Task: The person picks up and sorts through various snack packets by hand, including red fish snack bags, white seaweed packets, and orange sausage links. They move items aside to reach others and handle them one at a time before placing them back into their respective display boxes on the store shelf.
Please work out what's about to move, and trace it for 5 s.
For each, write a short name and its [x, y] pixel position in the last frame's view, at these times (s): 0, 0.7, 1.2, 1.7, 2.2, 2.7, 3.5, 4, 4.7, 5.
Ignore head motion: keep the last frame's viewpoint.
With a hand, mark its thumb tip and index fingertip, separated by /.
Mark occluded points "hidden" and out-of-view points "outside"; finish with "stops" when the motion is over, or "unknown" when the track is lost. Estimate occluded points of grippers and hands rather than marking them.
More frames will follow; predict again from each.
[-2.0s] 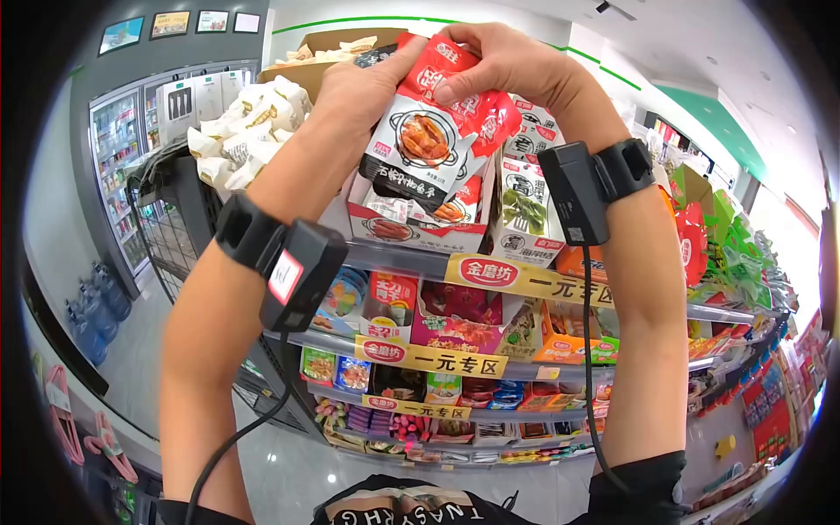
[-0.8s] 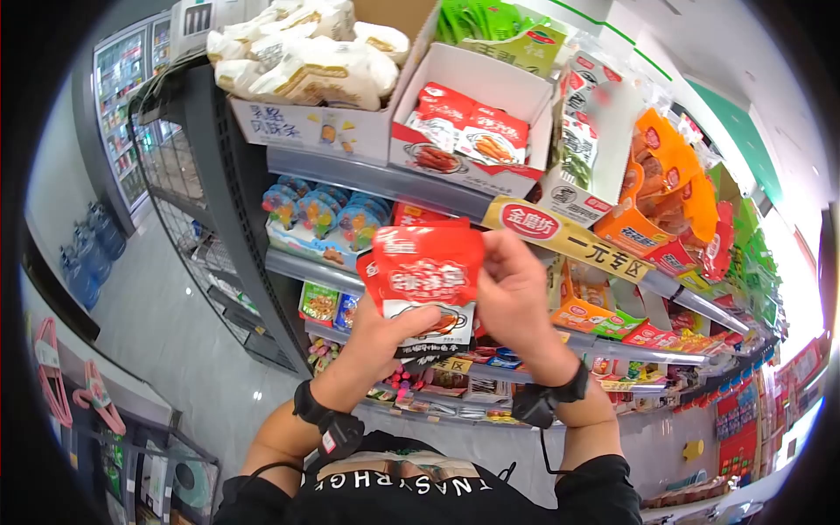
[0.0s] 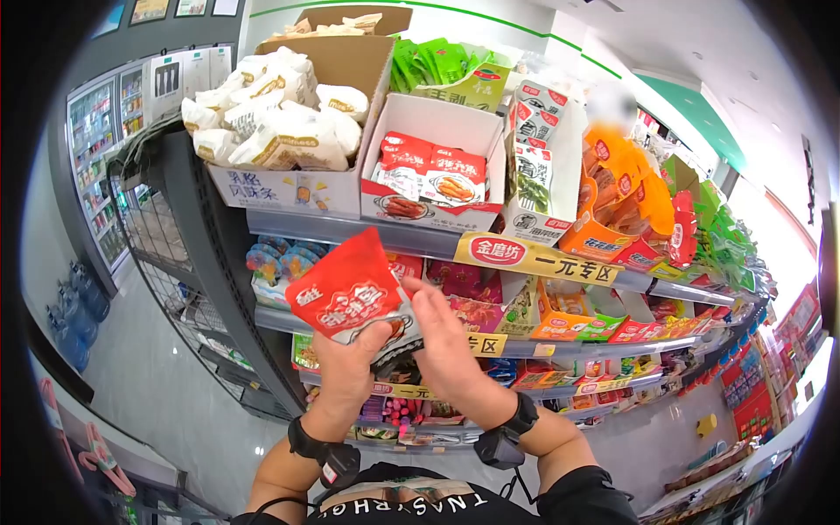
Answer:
bunch of red fish snack packets: [357, 302] [333, 328] [324, 338] [321, 350] [331, 356] [322, 328] [299, 316] [280, 315] [306, 334] [324, 323]
red fish snack packet: [455, 179] [455, 179] [456, 183] [455, 183] [460, 177] [418, 122] [337, 251] [300, 262] [325, 266] [342, 260]
red fish snack packet: [402, 167] [402, 167] [402, 167] [402, 167] [402, 167] [405, 167] [410, 167] [402, 168] [426, 188] [397, 267]
left hand: [385, 324]/[366, 292] [354, 356]/[342, 308] [341, 366]/[331, 318] [341, 378]/[327, 332] [349, 385]/[337, 342] [352, 358]/[327, 269] [321, 350]/[310, 291] [282, 345]/[305, 287] [334, 386]/[353, 296] [356, 367]/[351, 292]
right hand: [426, 292]/[400, 282] [427, 173]/[450, 152] [441, 188]/[441, 152] [434, 192]/[452, 159] [434, 183]/[465, 164] [405, 124]/[425, 77] [404, 184]/[414, 146] [410, 195]/[407, 144] [419, 161]/[405, 128] [361, 186]/[357, 197]

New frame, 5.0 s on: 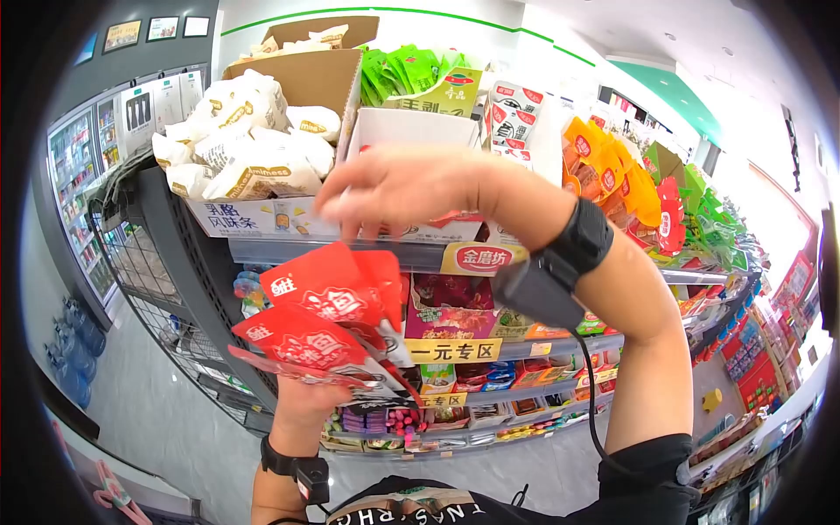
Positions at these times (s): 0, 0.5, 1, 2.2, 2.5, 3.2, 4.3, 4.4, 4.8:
bunch of red fish snack packets: [315, 354] [280, 367] [305, 373] [288, 387] [292, 367] [278, 365] [300, 373] [300, 372] [290, 375]
red fish snack packet: [324, 294] [290, 320] [321, 329] [269, 304] [286, 298] [283, 316] [310, 326] [309, 326] [299, 330]
red fish snack packet: [382, 291] [335, 319] [367, 331] [337, 285] [369, 319] hidden hidden hidden hidden
red fish snack packet: hidden [427, 195] [427, 193] [368, 210] [327, 252] [333, 311] [364, 328] [362, 327] [350, 330]
red fish snack packet: hidden [378, 183] [378, 183] [378, 183] [378, 183] [376, 187] [380, 191] [381, 190] [400, 138]
left hand: [351, 396]/[339, 319] [305, 408]/[297, 345] [331, 414]/[322, 348] [232, 320]/[300, 285] [277, 352]/[308, 302] [308, 399]/[294, 342] [331, 408]/[308, 348] [331, 407]/[309, 350] [321, 410]/[301, 354]
right hand: [337, 215]/[335, 223] [408, 190]/[455, 174] [401, 201]/[440, 167] [352, 209]/[355, 162] [313, 272]/[313, 245] [369, 191]/[389, 159] [371, 208]/[387, 176] [372, 210]/[380, 176] [391, 138]/[395, 110]

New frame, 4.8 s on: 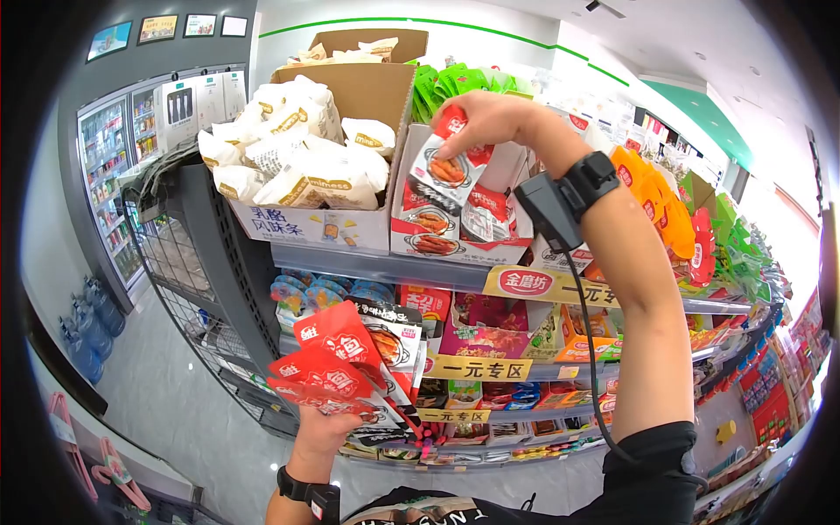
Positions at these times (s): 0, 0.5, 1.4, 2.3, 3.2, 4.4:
bunch of red fish snack packets: [328, 383] [336, 407] [309, 389] [320, 380] [313, 387] [312, 389]
red fish snack packet: [341, 340] [343, 342] [317, 342] [328, 338] [324, 349] [322, 346]
red fish snack packet: [392, 344] [415, 340] [372, 345] [380, 342] [371, 352] [370, 345]
red fish snack packet: [450, 157] [402, 267] [362, 283] [372, 287] [364, 297] [356, 295]
red fish snack packet: hidden [490, 203] [478, 209] [433, 209] [428, 190] [432, 203]
left hand: [358, 419]/[340, 363] [286, 356]/[368, 341] [332, 425]/[312, 342] [337, 412]/[332, 349] [333, 417]/[327, 359] [333, 418]/[335, 361]
right hand: [444, 158]/[446, 130] [397, 287]/[386, 269] [488, 190]/[486, 182] [434, 200]/[462, 198] [431, 173]/[443, 179] [421, 187]/[444, 194]

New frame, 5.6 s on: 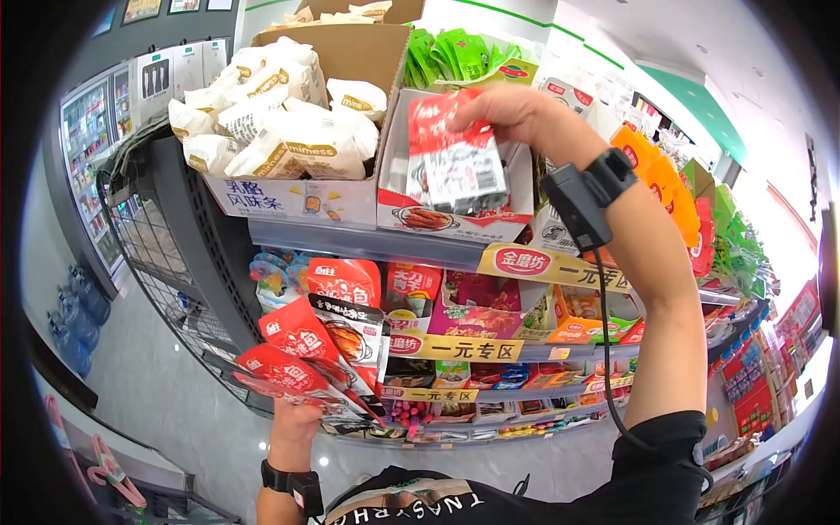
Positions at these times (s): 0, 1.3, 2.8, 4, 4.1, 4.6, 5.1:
red fish snack packet: [303, 337] [302, 332] [305, 342] [321, 344] stops
red fish snack packet: [354, 340] [353, 336] [352, 346] [367, 350] stops
red fish snack packet: [344, 282] [340, 281] [341, 290] [360, 298] [360, 298] [348, 301] [351, 299]
red fish snack packet: [459, 155] [450, 174] [496, 102] [457, 144] [455, 143] [498, 148] [504, 137]
small bunch of red fish snack packets: [423, 138] hidden [442, 93] [419, 139] [417, 138] [440, 192] [440, 192]
left hand: [315, 413]/[312, 355] [320, 404]/[311, 350] [314, 416]/[312, 363] [334, 414]/[321, 361] [334, 414]/[321, 362] [326, 413]/[311, 363] [327, 412]/[320, 363]
right hand: [448, 124]/[443, 118] [424, 171]/[436, 154] [472, 96]/[469, 53] [477, 126]/[467, 78] [476, 124]/[468, 76] [487, 102]/[462, 73] [511, 83]/[513, 90]

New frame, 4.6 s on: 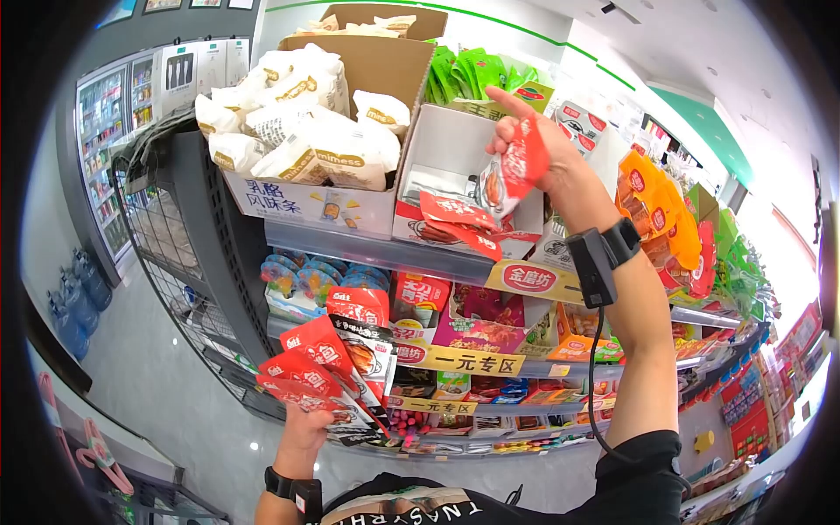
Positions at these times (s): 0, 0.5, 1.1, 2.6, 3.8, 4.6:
red fish snack packet: [358, 307] [361, 306] [357, 311] [363, 317] [367, 319] [366, 324]
red fish snack packet: [512, 168] [518, 158] [463, 139] [442, 137] hidden hidden
red fish snack packet: hidden hidden hidden [500, 202] [503, 174] [506, 176]
right hand: [504, 123]/[481, 93] [528, 106]/[529, 113] [485, 126]/[489, 119] [496, 195]/[482, 176] [498, 138]/[464, 125] [505, 144]/[482, 126]

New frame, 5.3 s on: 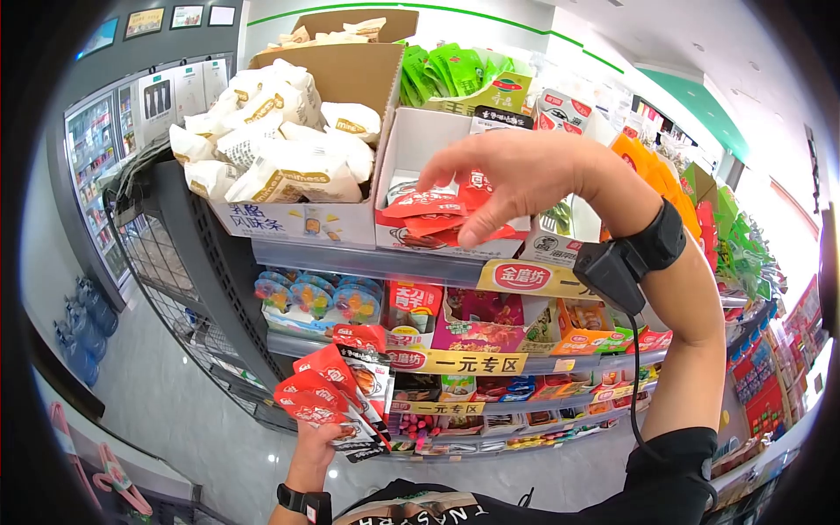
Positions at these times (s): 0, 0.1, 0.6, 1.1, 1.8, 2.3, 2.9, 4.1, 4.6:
bunch of red fish snack packets: [323, 404] [322, 404] [314, 407] [306, 411] [298, 412] [293, 415] [293, 417] [298, 413] [301, 404]
red fish snack packet: [328, 369] [327, 368] [318, 372] [311, 376] [302, 381] [295, 381] [294, 384] [302, 382] [307, 375]
red fish snack packet: [369, 377] [367, 377] [359, 379] [351, 384] [339, 387] [331, 384] [331, 391] [338, 389] [342, 385]
red fish snack packet: [358, 337] [357, 338] [347, 341] [338, 343] [325, 347] [316, 349] [315, 352] [324, 353] [331, 347]
red fish snack packet: [496, 129] [496, 129] [496, 129] [496, 129] [496, 129] [496, 129] [496, 129] [496, 129] [515, 187]
small bunch of red fish snack packets: [423, 205] [423, 205] [410, 203] [455, 149] [446, 151] [453, 157] [430, 149] stops
left hand: [339, 430]/[328, 389] [334, 428]/[326, 389] [330, 432]/[316, 391] [324, 433]/[312, 394] [315, 435]/[301, 397] [310, 433]/[302, 397] [308, 436]/[292, 400] [311, 431]/[303, 399] [316, 425]/[307, 393]
right hand: [462, 241]/[436, 186] [461, 259]/[433, 200] [431, 211]/[421, 191] [478, 110]/[456, 91] [492, 104]/[482, 100] [524, 122]/[510, 121] [436, 96]/[426, 86] [446, 141]/[414, 88] [533, 157]/[521, 121]

